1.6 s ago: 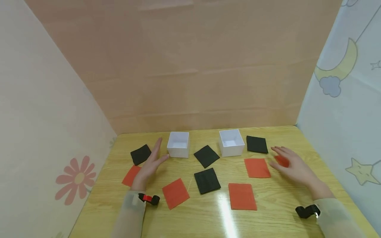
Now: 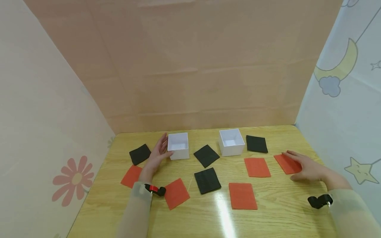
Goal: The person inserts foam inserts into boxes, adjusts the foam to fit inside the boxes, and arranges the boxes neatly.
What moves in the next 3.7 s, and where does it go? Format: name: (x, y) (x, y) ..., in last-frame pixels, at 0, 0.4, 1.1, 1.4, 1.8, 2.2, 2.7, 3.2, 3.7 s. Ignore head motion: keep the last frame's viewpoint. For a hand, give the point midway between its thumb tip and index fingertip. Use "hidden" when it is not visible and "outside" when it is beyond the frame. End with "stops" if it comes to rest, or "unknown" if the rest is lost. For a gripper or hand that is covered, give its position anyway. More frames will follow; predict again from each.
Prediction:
red foam square: (288, 163) (286, 162) (279, 159) (279, 159) (279, 161) (281, 159) (268, 146) (237, 141) (210, 142)
right hand: (291, 166) (293, 165) (289, 163) (285, 163) (285, 164) (287, 163) (275, 150) (245, 144) (215, 145)

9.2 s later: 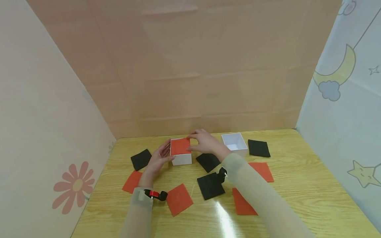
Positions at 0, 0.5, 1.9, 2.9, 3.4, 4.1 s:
right hand: (189, 145) (188, 146) (188, 147) (181, 147) (181, 148) (176, 147)

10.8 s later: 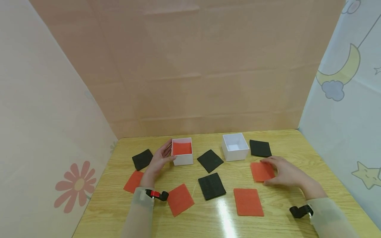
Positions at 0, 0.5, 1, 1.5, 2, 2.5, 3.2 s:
red foam square: (263, 172) (265, 169) (261, 163) (249, 158) (228, 156) (207, 156) (187, 147)
right hand: (266, 174) (268, 171) (264, 165) (255, 158) (234, 158) (211, 158) (190, 148)

